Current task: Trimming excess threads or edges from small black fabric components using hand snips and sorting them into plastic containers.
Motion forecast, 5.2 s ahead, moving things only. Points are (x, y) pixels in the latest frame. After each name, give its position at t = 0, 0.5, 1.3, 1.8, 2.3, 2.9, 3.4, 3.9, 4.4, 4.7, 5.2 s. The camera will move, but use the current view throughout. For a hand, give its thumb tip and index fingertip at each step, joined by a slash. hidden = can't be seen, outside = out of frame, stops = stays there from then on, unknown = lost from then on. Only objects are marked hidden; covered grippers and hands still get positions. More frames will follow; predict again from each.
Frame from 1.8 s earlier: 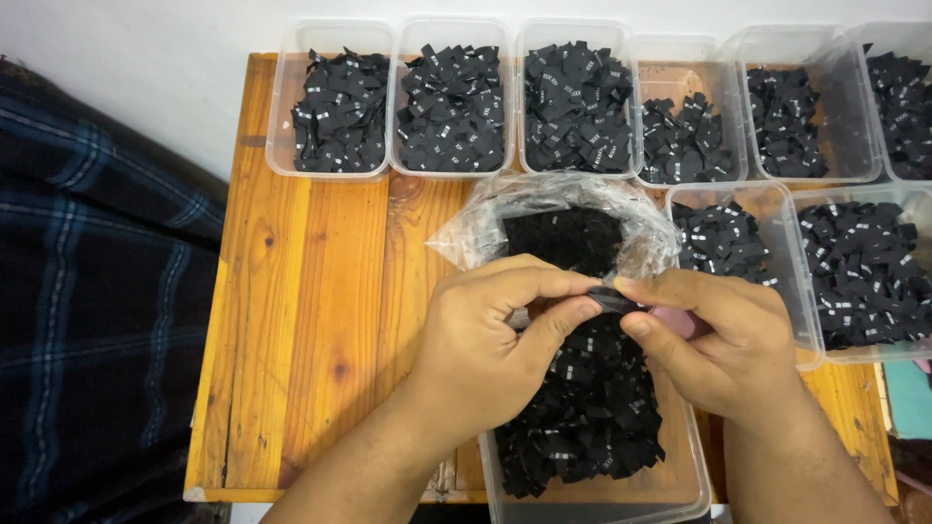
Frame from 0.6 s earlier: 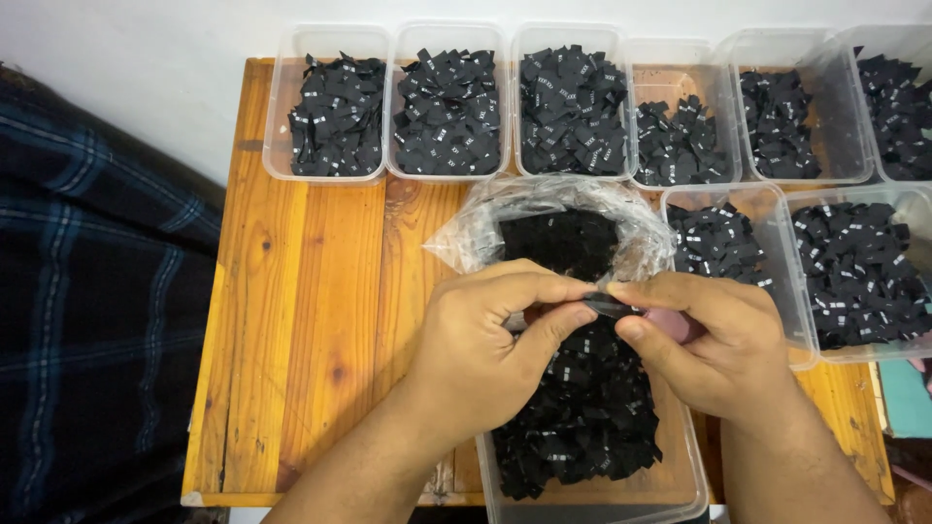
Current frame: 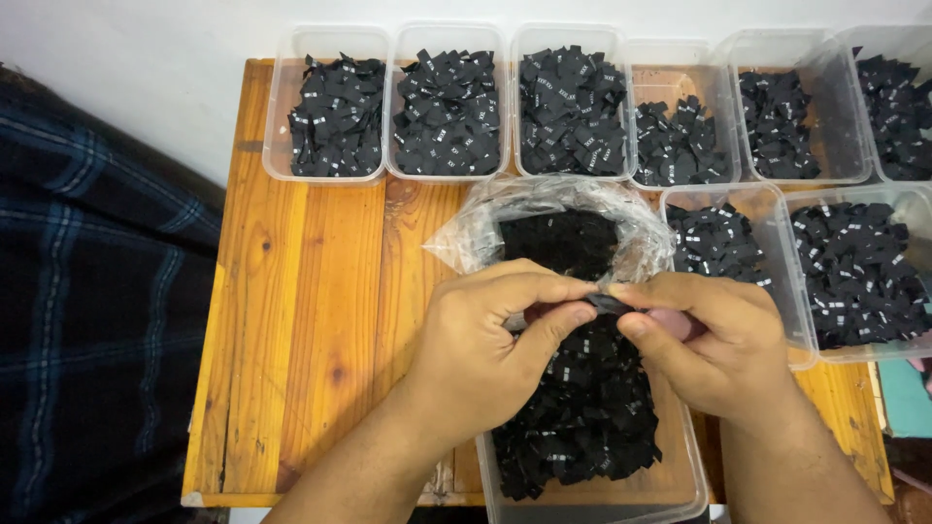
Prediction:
pink-handled thread snips: (651, 316) (655, 302) (653, 311) (653, 311) (653, 311) (656, 313) (652, 313) (650, 314) (649, 319) (653, 320) (681, 291)
small black fabric label: (599, 303) (600, 280) (597, 288) (597, 288) (597, 289) (599, 288) (597, 289) (596, 295) (595, 303) (598, 303) (569, 302)
left hand: (591, 306)/(595, 295) (578, 290)/(587, 277) (580, 293)/(586, 289) (578, 294)/(587, 293) (581, 294)/(588, 294) (581, 296)/(590, 287) (582, 298)/(590, 289) (587, 305)/(594, 297) (588, 307)/(595, 307) (589, 309)/(595, 309) (568, 293)/(580, 292)
right hand: (626, 321)/(625, 293) (635, 314)/(635, 276) (630, 318)/(627, 284) (629, 317)/(628, 287) (627, 316)/(624, 289) (632, 318)/(632, 287) (627, 320)/(626, 286) (624, 322)/(624, 287) (621, 327)/(618, 293) (624, 324)/(622, 293) (673, 307)/(663, 256)

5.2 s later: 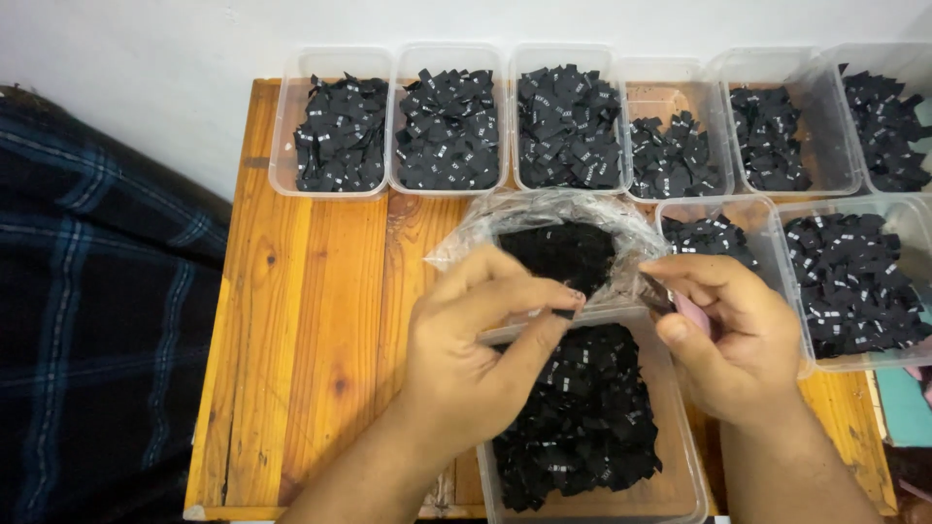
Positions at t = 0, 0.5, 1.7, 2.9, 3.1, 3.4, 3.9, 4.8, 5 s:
pink-handled thread snips: (676, 301) (690, 309) (639, 320) (632, 328) (633, 328) (633, 330) (632, 331) (651, 303) (649, 300)
small black fabric label: (565, 311) (613, 314) (584, 297) (597, 316) (597, 318) (597, 319) (599, 318) (572, 281) (560, 279)
left hand: (564, 303)/(575, 302) (606, 334)/(614, 337) (577, 307)/(578, 299) (594, 321)/(597, 319) (594, 321)/(598, 319) (594, 323)/(596, 322) (595, 322)/(594, 327) (568, 296)/(575, 267) (557, 293)/(552, 246)
right hand: (668, 317)/(657, 267) (641, 320)/(632, 305) (634, 334)/(617, 306) (628, 343)/(603, 328) (625, 343)/(605, 330) (624, 342)/(607, 331) (623, 336)/(610, 342) (635, 311)/(636, 260) (636, 315)/(646, 271)

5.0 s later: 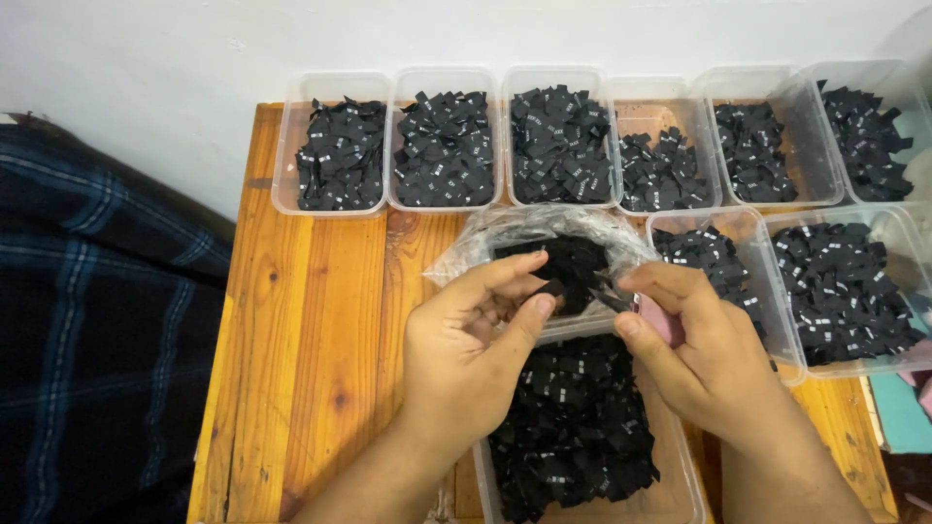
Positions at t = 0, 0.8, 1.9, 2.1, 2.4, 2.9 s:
pink-handled thread snips: (639, 310) (642, 315) (663, 324) (666, 328) (687, 308) (830, 252)
small black fabric label: (550, 291) (569, 305) (583, 313) (600, 333) (614, 320) hidden
left hand: (548, 304)/(542, 260) (559, 312)/(557, 277) (578, 330)/(574, 293) (599, 345)/(594, 307) (548, 305)/(560, 321) (466, 262)/(482, 286)
right hand: (627, 325)/(636, 282) (631, 324)/(620, 268) (622, 333)/(614, 294) (617, 334)/(620, 329) (634, 314)/(636, 324) (768, 246)/(775, 258)

